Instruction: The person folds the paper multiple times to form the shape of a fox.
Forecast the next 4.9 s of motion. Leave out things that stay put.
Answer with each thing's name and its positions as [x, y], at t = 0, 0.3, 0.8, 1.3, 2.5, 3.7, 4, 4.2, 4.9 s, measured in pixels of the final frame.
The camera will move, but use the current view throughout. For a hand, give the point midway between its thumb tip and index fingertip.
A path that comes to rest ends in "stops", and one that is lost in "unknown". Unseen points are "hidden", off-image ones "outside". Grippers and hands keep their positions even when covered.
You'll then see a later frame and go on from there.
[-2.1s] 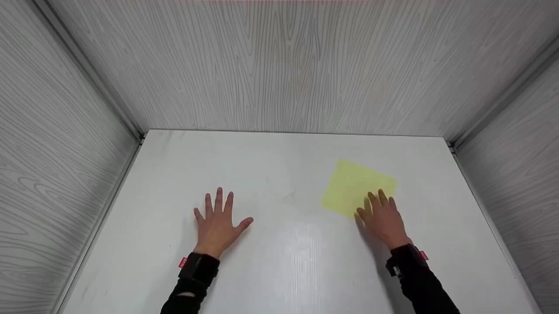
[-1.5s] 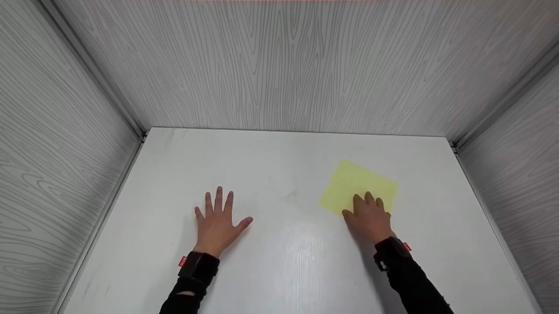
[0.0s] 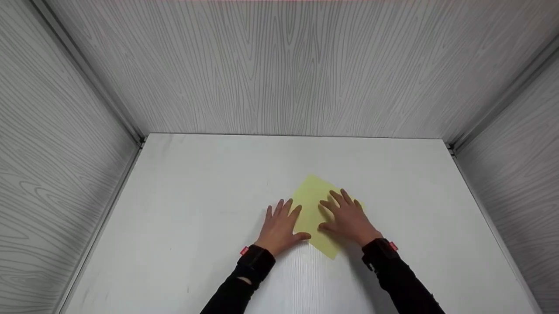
yellow square origami paper: [321, 215] [322, 215] [317, 216] [307, 218] stops
left hand: [301, 216] [309, 221] [306, 223] [294, 226] [289, 229] stops
right hand: [317, 210] [326, 212] [323, 216] [312, 218] [308, 222] [307, 193] [300, 187] [295, 182] [296, 175]

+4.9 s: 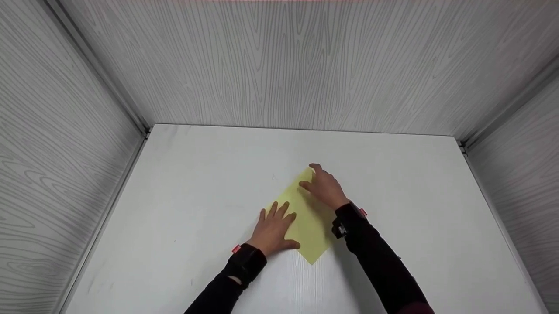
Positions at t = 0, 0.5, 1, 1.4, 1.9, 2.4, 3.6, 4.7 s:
right hand: [302, 170] [306, 175] [308, 193] [309, 206] [312, 215] [311, 220] [314, 228] [313, 224]

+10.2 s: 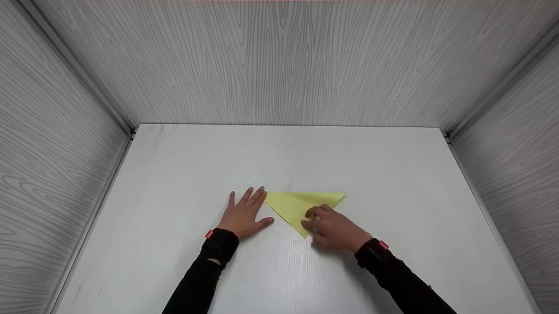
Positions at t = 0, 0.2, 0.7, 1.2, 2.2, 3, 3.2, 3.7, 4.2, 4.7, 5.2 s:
left hand: [266, 202] [260, 200] [282, 200] stops
right hand: [303, 224] [303, 224] [305, 224] [304, 225] [293, 200] [288, 197] [290, 196] [313, 196] [337, 195] [315, 188] [295, 198]

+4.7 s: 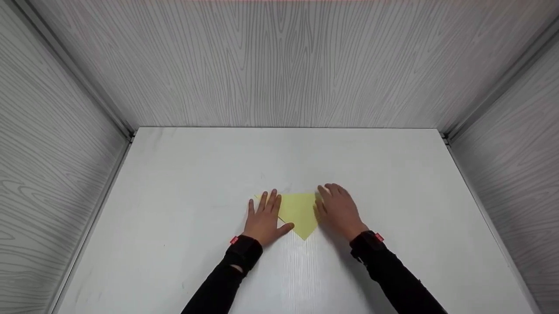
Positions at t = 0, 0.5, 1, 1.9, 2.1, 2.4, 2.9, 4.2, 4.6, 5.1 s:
right hand: [315, 190] [295, 200] [313, 200] [316, 197] [309, 192] [308, 190] [303, 188] [307, 198] stops

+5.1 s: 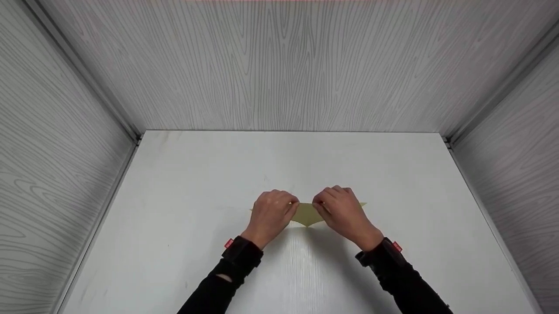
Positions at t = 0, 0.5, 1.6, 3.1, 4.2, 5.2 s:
yellow square origami paper: [307, 212] [311, 209] [317, 204] [302, 205] [290, 200] [303, 204]
left hand: [294, 199] [279, 197] [272, 189] [291, 195] [278, 191] [288, 192]
right hand: [311, 201] [318, 197] [324, 192] [312, 194] [343, 188] [322, 192]

